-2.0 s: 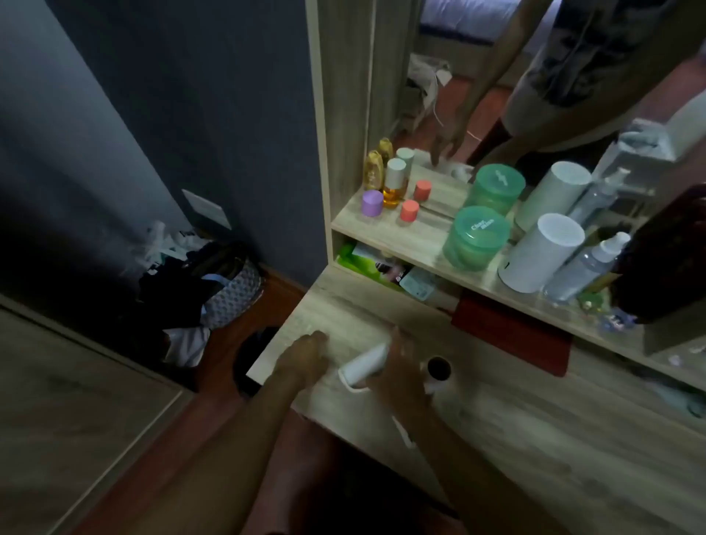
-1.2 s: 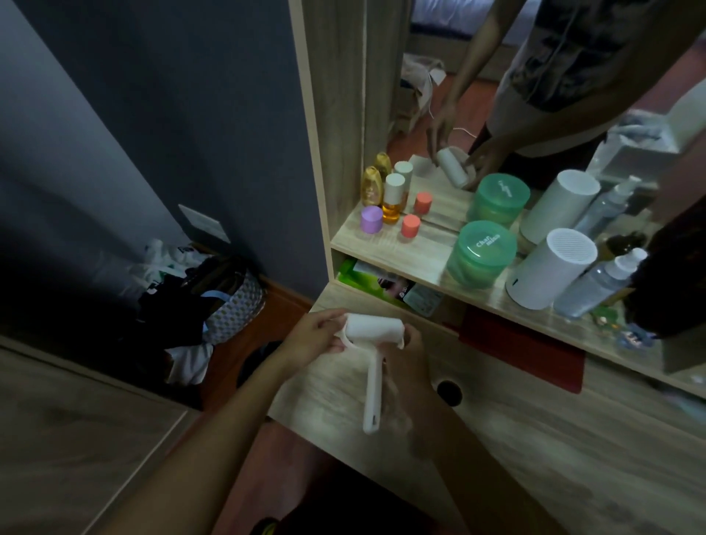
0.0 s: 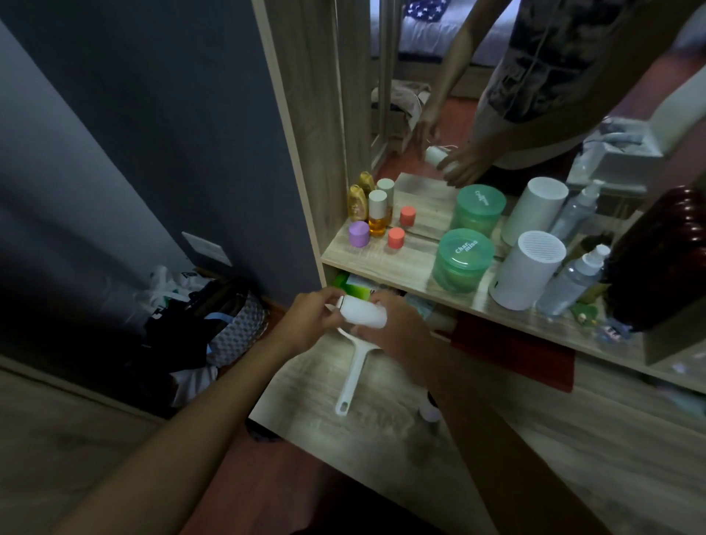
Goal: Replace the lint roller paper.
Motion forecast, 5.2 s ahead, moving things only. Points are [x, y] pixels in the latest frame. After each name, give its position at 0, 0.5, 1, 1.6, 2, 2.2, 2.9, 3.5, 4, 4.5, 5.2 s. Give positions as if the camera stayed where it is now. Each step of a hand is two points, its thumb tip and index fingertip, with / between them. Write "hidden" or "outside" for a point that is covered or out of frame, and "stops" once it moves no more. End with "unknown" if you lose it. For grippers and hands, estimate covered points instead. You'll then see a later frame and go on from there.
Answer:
white lint roller handle: [361, 353] [356, 374] [352, 376] [334, 355] [332, 343] [332, 347] [343, 372] [357, 341] stops
white lint paper roll: [363, 312] [351, 313] [351, 305] [361, 315] [362, 309] [367, 305] [393, 311] [388, 340] [360, 352] [380, 356] [353, 369]
round white end cap: hidden hidden hidden hidden hidden hidden hidden hidden [333, 336] [328, 371] hidden
left hand: [345, 316]/[346, 295] [341, 321]/[339, 304] [342, 314]/[339, 299] [330, 306]/[344, 299] [337, 301]/[349, 288] [336, 311]/[346, 308] [326, 352]/[325, 356] [349, 303]/[361, 309] [339, 316]/[357, 327] [343, 377]/[331, 358] [352, 348]/[344, 328]
right hand: [349, 333]/[367, 303] [343, 327]/[353, 293] [342, 312]/[346, 294] [345, 295]/[348, 295] [355, 287]/[353, 293] [360, 279]/[359, 285] [387, 283]/[376, 299] [372, 317]/[373, 340] [344, 330]/[350, 360] [373, 340]/[362, 354] [354, 354]/[331, 356]

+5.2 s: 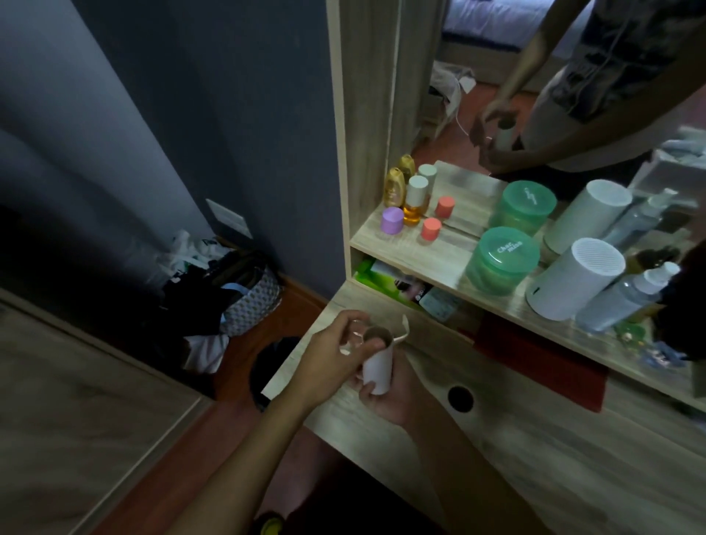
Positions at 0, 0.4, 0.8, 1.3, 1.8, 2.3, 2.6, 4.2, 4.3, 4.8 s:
white lint paper roll: [377, 362] [385, 355] [376, 331] [325, 350] [322, 354] [280, 355] [215, 364] [281, 379] [282, 380] [291, 381]
round white end cap: hidden hidden [382, 377] [368, 381] stops
left hand: [381, 341]/[372, 318] [405, 370]/[397, 321] [394, 333]/[376, 301] [322, 338]/[307, 337] [317, 341]/[303, 342] [270, 346]/[259, 349] [192, 364]/[182, 362] [267, 376]/[269, 369] [268, 376]/[271, 370] [264, 373]/[269, 357]
right hand: [381, 346]/[354, 344] [379, 338]/[362, 339] [375, 347]/[366, 348] [367, 392]/[357, 371] [369, 379]/[364, 367] [335, 356]/[337, 349] [275, 351]/[279, 344] [284, 390]/[304, 379] stops

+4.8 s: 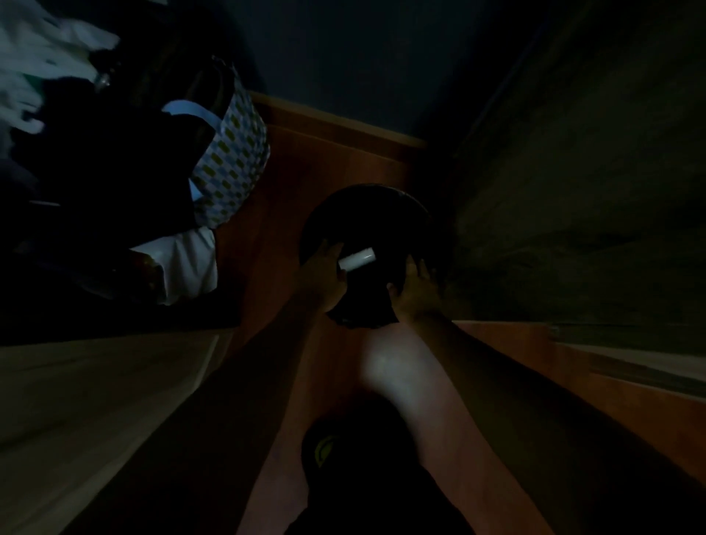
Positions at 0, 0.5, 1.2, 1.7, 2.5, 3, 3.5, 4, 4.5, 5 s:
left hand: [341, 265]/[335, 235] [177, 287]/[161, 193] unknown
right hand: [389, 281]/[411, 252] [292, 268]/[324, 185] unknown

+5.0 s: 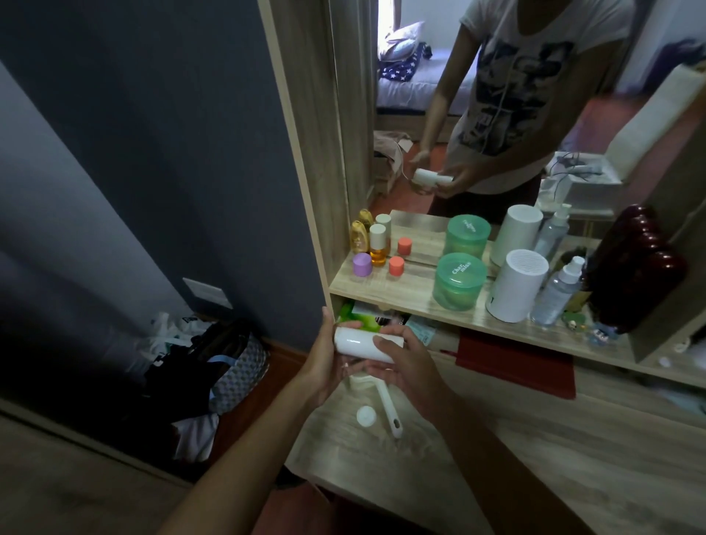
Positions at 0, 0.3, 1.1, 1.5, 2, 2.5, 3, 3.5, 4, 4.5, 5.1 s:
white lint roller handle: [382, 388] [382, 388] [382, 388] [382, 388] [382, 388] [382, 388] [382, 388] [382, 388] [380, 380] [394, 384] [398, 372]
white lint paper roll: [367, 344] [366, 346] [317, 357] [326, 353] [339, 346] [350, 344] [356, 345] [348, 356] [335, 349] [329, 353] [363, 339]
round white end cap: [336, 340] [343, 356] [357, 396] hidden hidden hidden hidden hidden hidden hidden hidden
round white end cap: [365, 416] [365, 416] [358, 396] [357, 360] [363, 337] [372, 332] [373, 326] [362, 332] [344, 327] [336, 329] hidden
left hand: [329, 307]/[365, 327] [353, 319]/[364, 332] [292, 335]/[305, 351] [302, 332]/[317, 349] [312, 329]/[331, 346] [324, 330]/[340, 345] [336, 333]/[346, 342] [350, 337]/[360, 319] [335, 334]/[342, 321] [327, 334]/[333, 324] [359, 324]/[364, 312]
right hand: [373, 341]/[377, 334] [372, 333]/[370, 332] [356, 405]/[359, 398] [362, 352]/[359, 358] [367, 341]/[366, 339] [379, 339]/[376, 335] [373, 336]/[376, 331] [364, 337]/[369, 336] [371, 383]/[382, 360] [381, 394]/[389, 378] [361, 385]/[391, 351]

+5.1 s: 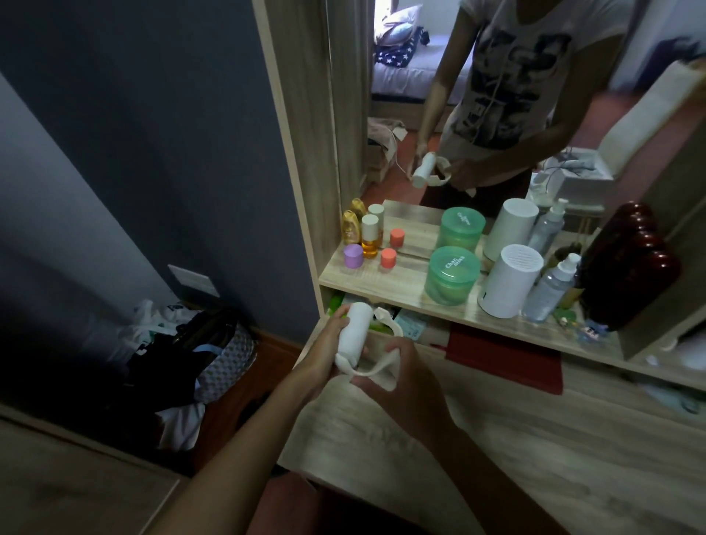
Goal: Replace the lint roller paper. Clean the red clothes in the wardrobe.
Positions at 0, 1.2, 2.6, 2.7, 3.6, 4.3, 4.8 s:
white lint roller handle: [388, 370] [399, 400] [411, 425] [410, 421] [417, 380] outside outside
white lint paper roll: [353, 334] [346, 340] [372, 357] [371, 356] [364, 325] [111, 257] outside
left hand: [349, 318]/[354, 306] [352, 315]/[350, 304] [386, 322]/[394, 321] [387, 321]/[393, 317] [334, 283]/[351, 281] [33, 346]/[20, 317] outside
right hand: [349, 382]/[381, 347] [342, 397]/[375, 343] [408, 325]/[392, 318] [404, 325]/[388, 320] [379, 361]/[392, 363] [136, 302]/[155, 308] outside

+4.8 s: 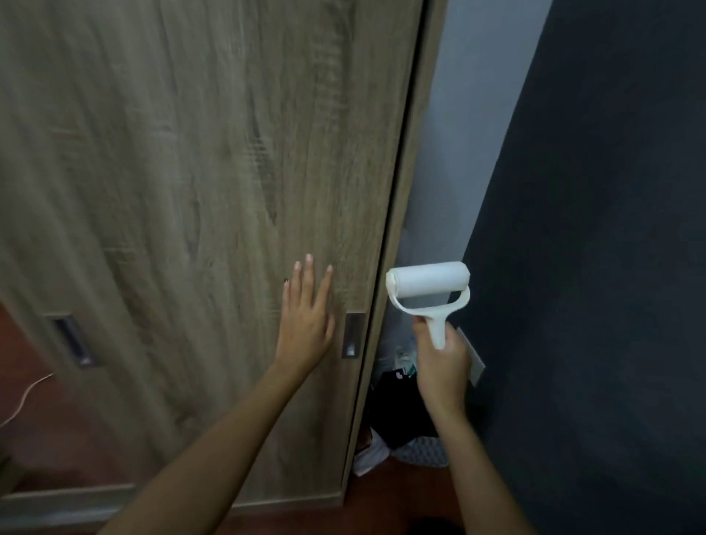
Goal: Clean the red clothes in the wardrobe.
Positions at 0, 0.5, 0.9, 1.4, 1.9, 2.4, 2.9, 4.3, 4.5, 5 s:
white lint roller handle: [436, 323] [399, 329] [401, 296] [405, 289] [389, 279] [328, 274] [276, 266] [227, 261] [222, 262] [234, 262]
white lint paper roll: [429, 279] [392, 292] [399, 260] [401, 253] [383, 239] [321, 235] [267, 231] [216, 230] [212, 231] [224, 231]
wooden sliding wardrobe door: [221, 232] [242, 219] [251, 233] [253, 244] [231, 262] [153, 254] [68, 233] outside outside outside
left hand: [323, 314]/[324, 270] [344, 321]/[331, 276] [352, 314]/[330, 272] [350, 318]/[330, 277] [327, 321]/[303, 281] [271, 320]/[239, 282] [218, 253]/[166, 223] [70, 247]/[5, 219] [56, 247]/outside [48, 242]/outside
right hand: [418, 318]/[416, 341] [382, 324]/[384, 348] [387, 294]/[386, 307] [390, 286]/[389, 297] [372, 276]/[377, 286] [313, 274]/[313, 284] [263, 266]/[262, 258] [215, 260]/[213, 263] [211, 260]/[208, 265] [225, 259]/[218, 270]

